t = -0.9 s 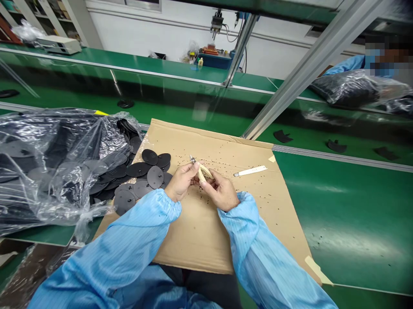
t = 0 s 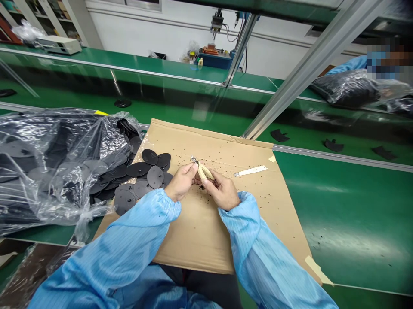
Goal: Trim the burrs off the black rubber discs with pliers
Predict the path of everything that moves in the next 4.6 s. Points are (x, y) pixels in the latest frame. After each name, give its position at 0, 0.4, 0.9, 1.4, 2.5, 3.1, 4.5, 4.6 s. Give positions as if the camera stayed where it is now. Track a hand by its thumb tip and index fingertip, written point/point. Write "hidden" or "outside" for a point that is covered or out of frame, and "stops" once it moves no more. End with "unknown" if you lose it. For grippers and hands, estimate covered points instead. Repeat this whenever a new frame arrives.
left hand: (198, 164)/(206, 163) (200, 164)/(205, 163) (202, 164)/(206, 164) (201, 168)/(205, 164) (203, 166)/(204, 167) (201, 166)/(204, 166) (208, 174)/(205, 163) (208, 175)/(206, 164)

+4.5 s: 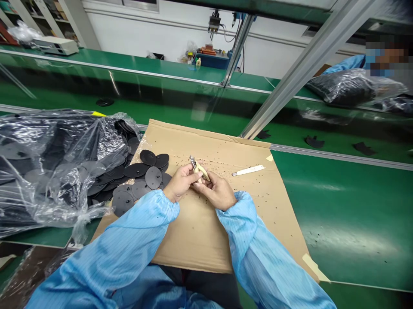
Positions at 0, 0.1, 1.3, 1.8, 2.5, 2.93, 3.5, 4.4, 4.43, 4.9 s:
cream-handled cutting pliers: (199, 169) (198, 169) (290, 130) (278, 140) (234, 177) (210, 176) (218, 177) (215, 177) (215, 177) (218, 175)
curved black piece with stem: (263, 135) (263, 135) hidden hidden (209, 165) (189, 164) (192, 165) (191, 165) (191, 165) (192, 160)
left hand: (205, 174)/(203, 163) (205, 175)/(203, 163) (204, 174)/(200, 166) (206, 175)/(204, 168) (203, 170)/(201, 166) (186, 161)/(190, 161) (193, 161)/(189, 164) (192, 161)/(190, 164) (191, 161)/(190, 164) (193, 160)/(186, 155)
right hand: (195, 185)/(198, 175) (195, 186)/(199, 174) (277, 139)/(282, 138) unknown

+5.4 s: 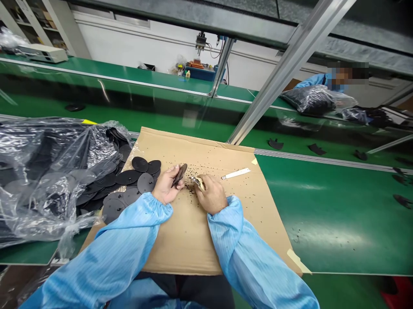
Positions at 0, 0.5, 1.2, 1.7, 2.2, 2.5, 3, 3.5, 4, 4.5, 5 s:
curved black piece with stem: (180, 174) (182, 179) (173, 167) (165, 167) (142, 160) (144, 160) (159, 155) (159, 152) (183, 164) (177, 164) (178, 165)
black oval rubber disc: (146, 183) (146, 183) (146, 183) (146, 183) hidden hidden hidden (180, 181) (194, 176) (191, 170) (189, 170)
left hand: (180, 167)/(182, 166) (183, 168)/(187, 168) (173, 167)/(179, 161) (173, 168)/(177, 159) (160, 160)/(158, 150) (160, 160)/(159, 154) (157, 155)/(158, 147) (166, 159)/(164, 158) (189, 172)/(187, 164) (185, 169)/(181, 160) (185, 168)/(182, 160)
right hand: (198, 185)/(197, 179) (195, 190)/(192, 183) (195, 184)/(200, 175) (181, 184)/(179, 179) (153, 189)/(153, 181) (161, 183)/(159, 182) (166, 183)/(162, 182) (186, 180)/(182, 176) (194, 176)/(195, 172) (189, 170)/(190, 169) (188, 170)/(188, 168)

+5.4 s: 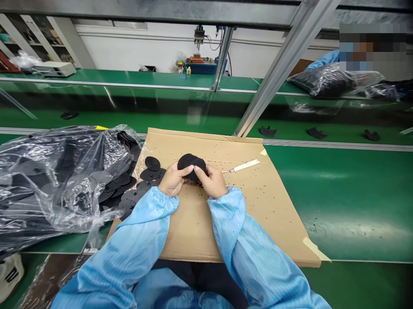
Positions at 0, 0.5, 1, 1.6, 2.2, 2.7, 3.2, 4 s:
curved black piece with stem: (187, 163) (188, 164) (185, 162) (189, 163) (192, 161) (206, 130) (186, 125) (186, 125)
black oval rubber disc: (197, 168) (198, 171) (187, 164) (190, 163) (198, 165) (207, 130) (186, 124) (186, 124)
left hand: (195, 166)/(192, 160) (194, 169)/(193, 165) (184, 161)/(187, 159) (187, 162)/(191, 165) (191, 161)/(188, 159) (187, 158)/(184, 158) (190, 160)/(189, 160) (210, 188)/(211, 176)
right hand: (195, 167)/(200, 177) (191, 172)/(196, 187) (186, 179)/(190, 168) (194, 170)/(191, 167) (197, 166)/(196, 168) (204, 125)/(208, 129) (193, 165)/(193, 163) (194, 184)/(195, 189)

